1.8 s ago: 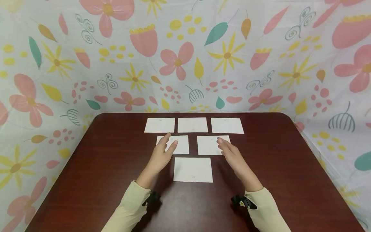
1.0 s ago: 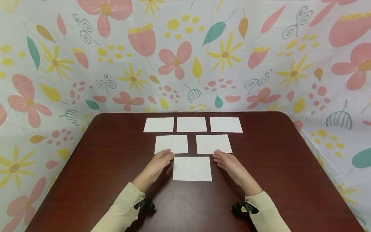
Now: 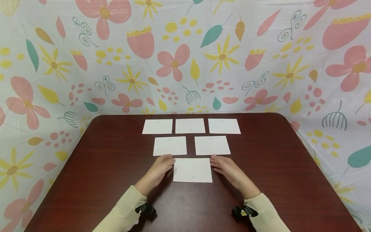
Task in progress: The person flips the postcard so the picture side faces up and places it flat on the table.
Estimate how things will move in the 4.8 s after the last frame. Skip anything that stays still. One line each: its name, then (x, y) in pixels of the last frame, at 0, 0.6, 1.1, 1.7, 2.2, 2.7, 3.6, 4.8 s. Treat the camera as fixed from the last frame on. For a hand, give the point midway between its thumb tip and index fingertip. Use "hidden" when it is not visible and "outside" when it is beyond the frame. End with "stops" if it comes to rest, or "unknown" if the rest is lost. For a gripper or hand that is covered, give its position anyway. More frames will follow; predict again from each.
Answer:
white postcard with large lavender characters: (192, 170) (191, 166) (192, 160) (193, 157) (192, 153) (192, 151) (191, 157) (191, 168)
right hand: (218, 157) (216, 154) (216, 154) (218, 152) (216, 150) (218, 150) (216, 151) (214, 164)

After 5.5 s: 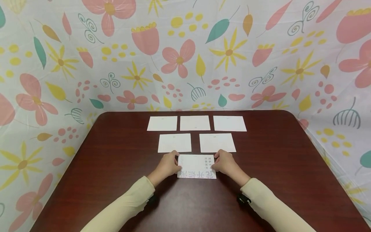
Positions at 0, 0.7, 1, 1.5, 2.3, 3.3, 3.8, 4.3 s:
left hand: (186, 161) (182, 149) (175, 142) (167, 138) (167, 139) (165, 138) (164, 136) (161, 133)
right hand: (220, 162) (212, 150) (202, 144) (194, 141) (194, 141) (197, 135) stops

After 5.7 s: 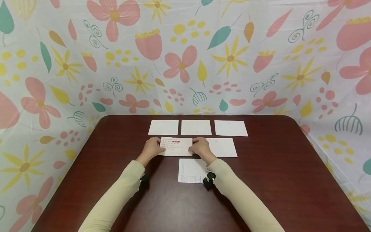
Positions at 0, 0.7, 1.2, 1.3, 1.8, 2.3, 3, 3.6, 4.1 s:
left hand: (169, 146) (170, 146) (168, 144) (169, 143) (184, 139) (199, 140) (207, 145) stops
right hand: (197, 145) (197, 144) (197, 144) (198, 143) (209, 138) (229, 138) (238, 143) (239, 142) (241, 141)

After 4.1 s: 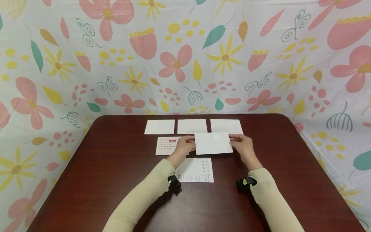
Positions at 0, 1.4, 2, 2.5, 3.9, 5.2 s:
left hand: (201, 141) (202, 140) (203, 141) (204, 143) (204, 139) (151, 120)
right hand: (236, 140) (235, 136) (234, 140) (232, 143) (225, 136) (179, 122)

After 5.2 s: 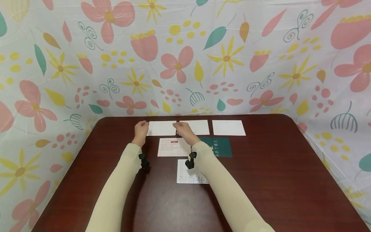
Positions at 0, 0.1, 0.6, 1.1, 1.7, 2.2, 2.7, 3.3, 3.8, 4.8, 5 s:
teal postcard with three lines of white text: (162, 128) (162, 128) (162, 128) (161, 128) (160, 124) (158, 121) (159, 121) (160, 122) (160, 125) (160, 129) (160, 129)

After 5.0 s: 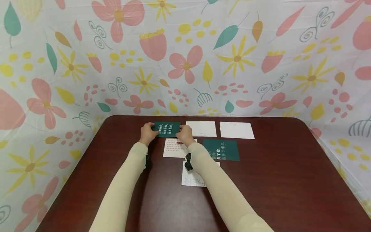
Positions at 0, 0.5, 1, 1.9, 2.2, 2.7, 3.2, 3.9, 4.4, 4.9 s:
left hand: (163, 127) (163, 128) (164, 128) (163, 126) (170, 123) (188, 121) (193, 125) (191, 125) (190, 122) (193, 122)
right hand: (185, 130) (185, 129) (185, 129) (185, 125) (195, 119) (214, 120) (217, 125) (219, 125) (219, 123) (223, 121)

